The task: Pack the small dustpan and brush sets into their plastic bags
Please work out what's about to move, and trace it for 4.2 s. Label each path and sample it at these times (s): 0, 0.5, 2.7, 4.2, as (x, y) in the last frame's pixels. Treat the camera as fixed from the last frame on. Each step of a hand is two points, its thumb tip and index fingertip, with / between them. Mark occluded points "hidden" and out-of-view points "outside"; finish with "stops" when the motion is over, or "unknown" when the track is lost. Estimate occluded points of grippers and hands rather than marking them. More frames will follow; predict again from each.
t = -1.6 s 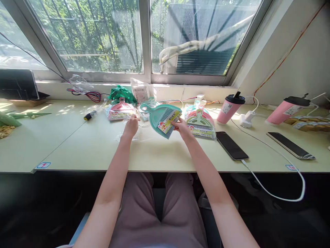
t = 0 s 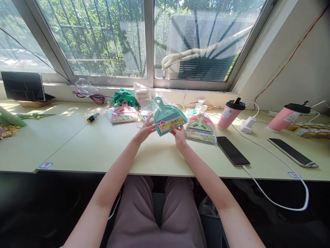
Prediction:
teal dustpan and brush set with label: (169, 118) (167, 118) (162, 124) (174, 117)
clear plastic bag: (147, 114) (148, 115) (144, 122) (171, 119)
left hand: (158, 123)/(154, 113) (163, 129)/(157, 114) (141, 114)/(154, 114) (173, 123)/(174, 125)
right hand: (170, 124)/(175, 123) (170, 124)/(174, 122) (171, 125)/(172, 122) (179, 123)/(182, 120)

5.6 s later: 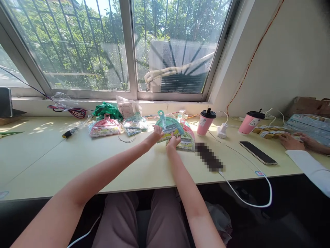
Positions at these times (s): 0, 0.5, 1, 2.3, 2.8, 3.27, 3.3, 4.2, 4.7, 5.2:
teal dustpan and brush set with label: (169, 128) (169, 126) (168, 128) (164, 127) (164, 127) (164, 128) (164, 128) (165, 129) (166, 129) (155, 127)
clear plastic bag: (167, 130) (168, 128) (167, 130) (163, 129) (164, 129) (164, 129) (164, 129) (164, 131) (165, 131) (155, 129)
left hand: (166, 134)/(166, 132) (167, 135)/(166, 134) (160, 137)/(160, 140) (162, 136)/(160, 132) (162, 138)/(160, 132) (163, 138)/(160, 134) (163, 138)/(160, 134) (163, 140)/(160, 135) (163, 141)/(161, 135) (155, 136)/(152, 132)
right hand: (172, 133)/(175, 131) (173, 132)/(176, 130) (173, 132)/(174, 131) (171, 131)/(171, 131) (175, 131)/(173, 132) (172, 131)/(171, 134) (172, 131)/(171, 134) (174, 133)/(173, 136) (176, 133)/(171, 134) (162, 131)/(163, 129)

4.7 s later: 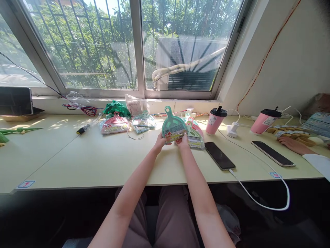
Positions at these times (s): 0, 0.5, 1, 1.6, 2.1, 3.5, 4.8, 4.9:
teal dustpan and brush set with label: (174, 127) (164, 125) (168, 123) (163, 127) (165, 125) (165, 128) (168, 127) (168, 128)
clear plastic bag: (174, 129) (164, 126) (168, 125) (163, 129) (165, 127) (165, 129) (168, 129) (168, 130)
left hand: (173, 138)/(169, 133) (165, 134)/(161, 130) (167, 131)/(168, 128) (154, 125)/(160, 124) (162, 130)/(164, 130) (163, 134)/(163, 133) (168, 136)/(167, 133) (168, 136)/(167, 133)
right hand: (185, 131)/(180, 132) (171, 129)/(171, 126) (172, 130)/(175, 127) (167, 132)/(170, 128) (171, 131)/(173, 127) (166, 134)/(172, 130) (177, 131)/(176, 130) (178, 131)/(176, 130)

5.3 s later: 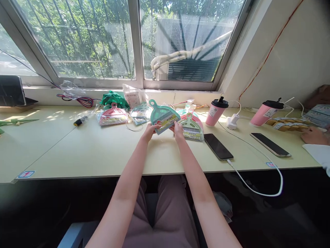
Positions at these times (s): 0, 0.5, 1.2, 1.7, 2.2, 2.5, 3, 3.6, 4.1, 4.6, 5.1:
teal dustpan and brush set with label: (164, 118) (143, 118) (149, 125) (148, 124) (155, 121) (155, 122) (155, 127) (159, 122) (160, 122) (156, 121) (154, 122)
clear plastic bag: (164, 120) (143, 122) (149, 129) (148, 127) (155, 123) (155, 124) (155, 129) (159, 124) (160, 124) (156, 122) (154, 123)
left hand: (163, 126)/(162, 123) (139, 127)/(139, 123) (143, 132)/(143, 125) (143, 131)/(143, 127) (151, 132)/(151, 124) (151, 132)/(151, 123) (151, 135)/(152, 124) (153, 124)/(152, 123) (154, 127)/(151, 124) (150, 128)/(148, 124) (149, 126)/(148, 124)
right hand: (174, 121)/(172, 121) (166, 128)/(156, 124) (165, 119)/(166, 119) (158, 128)/(158, 129) (164, 121)/(164, 123) (164, 123)/(163, 125) (161, 130)/(163, 130) (164, 126)/(168, 126) (164, 126)/(168, 125) (163, 123)/(165, 121) (167, 123)/(168, 120)

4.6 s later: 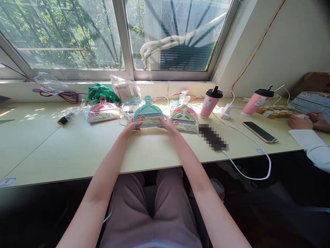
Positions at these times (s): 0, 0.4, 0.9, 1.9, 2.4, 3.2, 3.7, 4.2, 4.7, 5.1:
teal dustpan and brush set with label: (149, 115) (147, 116) (147, 117) (146, 116) (151, 112) (163, 107) stops
clear plastic bag: (149, 116) (147, 117) (147, 118) (146, 117) (151, 113) (163, 108) stops
teal dustpan: (131, 108) (131, 108) (131, 108) (131, 108) (131, 108) (127, 107) (126, 113) (132, 123) (127, 113) (138, 112)
small teal brush: (131, 109) (131, 109) (131, 109) (131, 109) (131, 109) (128, 108) (128, 113) (134, 124) (128, 113) (139, 112)
clear plastic bag: (130, 109) (130, 109) (130, 109) (130, 109) (130, 109) (126, 108) (125, 113) (132, 123) (123, 113) (121, 113)
yellow paper label: hidden hidden hidden hidden hidden hidden hidden (135, 129) (131, 118) (142, 117)
right hand: (157, 116)/(159, 114) (161, 116)/(162, 113) (160, 117)/(161, 115) (157, 124)/(146, 118) (161, 120)/(154, 114) (138, 115)/(130, 108) (143, 118)/(134, 109) (141, 135)/(136, 128) (141, 128)/(139, 129) (145, 118)/(150, 122)

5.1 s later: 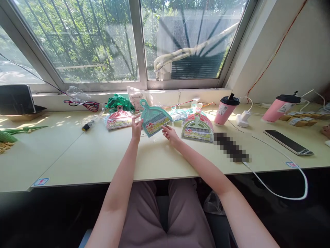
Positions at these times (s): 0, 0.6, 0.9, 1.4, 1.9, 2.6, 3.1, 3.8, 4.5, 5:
teal dustpan: (156, 120) (154, 130) (159, 118) (144, 120) (158, 126) (162, 129) (156, 131) (165, 140) (165, 130) (166, 131)
small teal brush: (156, 120) (154, 130) (159, 119) (144, 121) (158, 126) (174, 126) (184, 126) (170, 136) (164, 128) (165, 129)
clear plastic bag: (140, 121) (120, 125) (123, 121) (123, 135) stops
yellow paper label: (158, 125) (159, 128) (165, 121) (171, 134) (174, 141) (174, 141) (174, 141) hidden hidden hidden
left hand: (143, 116)/(141, 115) (114, 131)/(116, 129) (129, 115)/(125, 112) (130, 115)/(136, 115) (148, 116)/(151, 119) (152, 118)/(156, 123) (150, 122)/(150, 126) (167, 128)/(167, 130) (160, 123)/(162, 119) (161, 122)/(162, 123)
right hand: (159, 125)/(164, 129) (160, 128)/(166, 130) (165, 122)/(168, 125) (171, 137)/(173, 137) (168, 123)/(167, 122) unknown

